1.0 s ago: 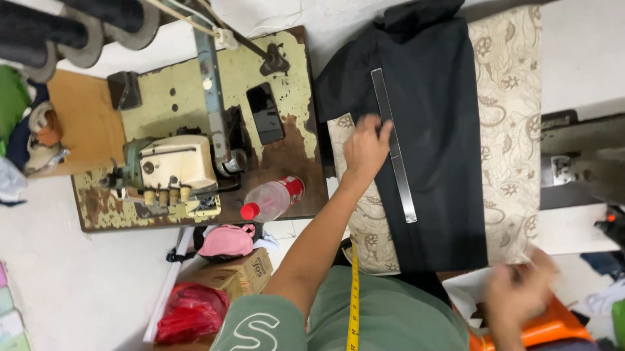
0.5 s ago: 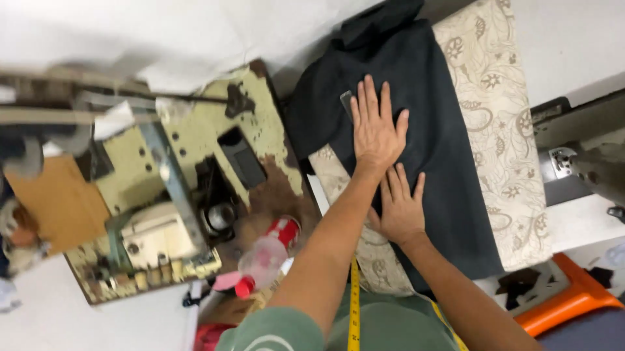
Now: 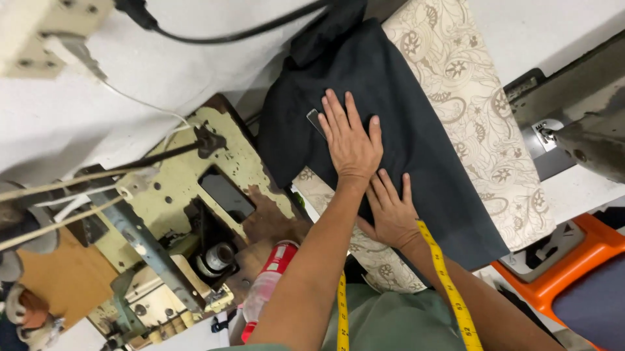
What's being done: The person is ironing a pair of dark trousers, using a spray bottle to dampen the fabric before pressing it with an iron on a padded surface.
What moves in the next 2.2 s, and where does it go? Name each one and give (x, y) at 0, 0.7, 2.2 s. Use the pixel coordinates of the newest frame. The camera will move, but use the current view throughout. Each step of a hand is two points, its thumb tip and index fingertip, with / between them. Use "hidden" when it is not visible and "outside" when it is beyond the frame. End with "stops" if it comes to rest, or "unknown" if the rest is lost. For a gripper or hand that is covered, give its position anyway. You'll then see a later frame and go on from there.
dark trousers: (395, 137) (395, 137) (367, 164)
left hand: (377, 118)/(347, 92) (429, 201)/(395, 180) (448, 296)/(446, 295)
right hand: (352, 217)/(363, 181) (424, 287)/(427, 263) (385, 165)/(383, 152)

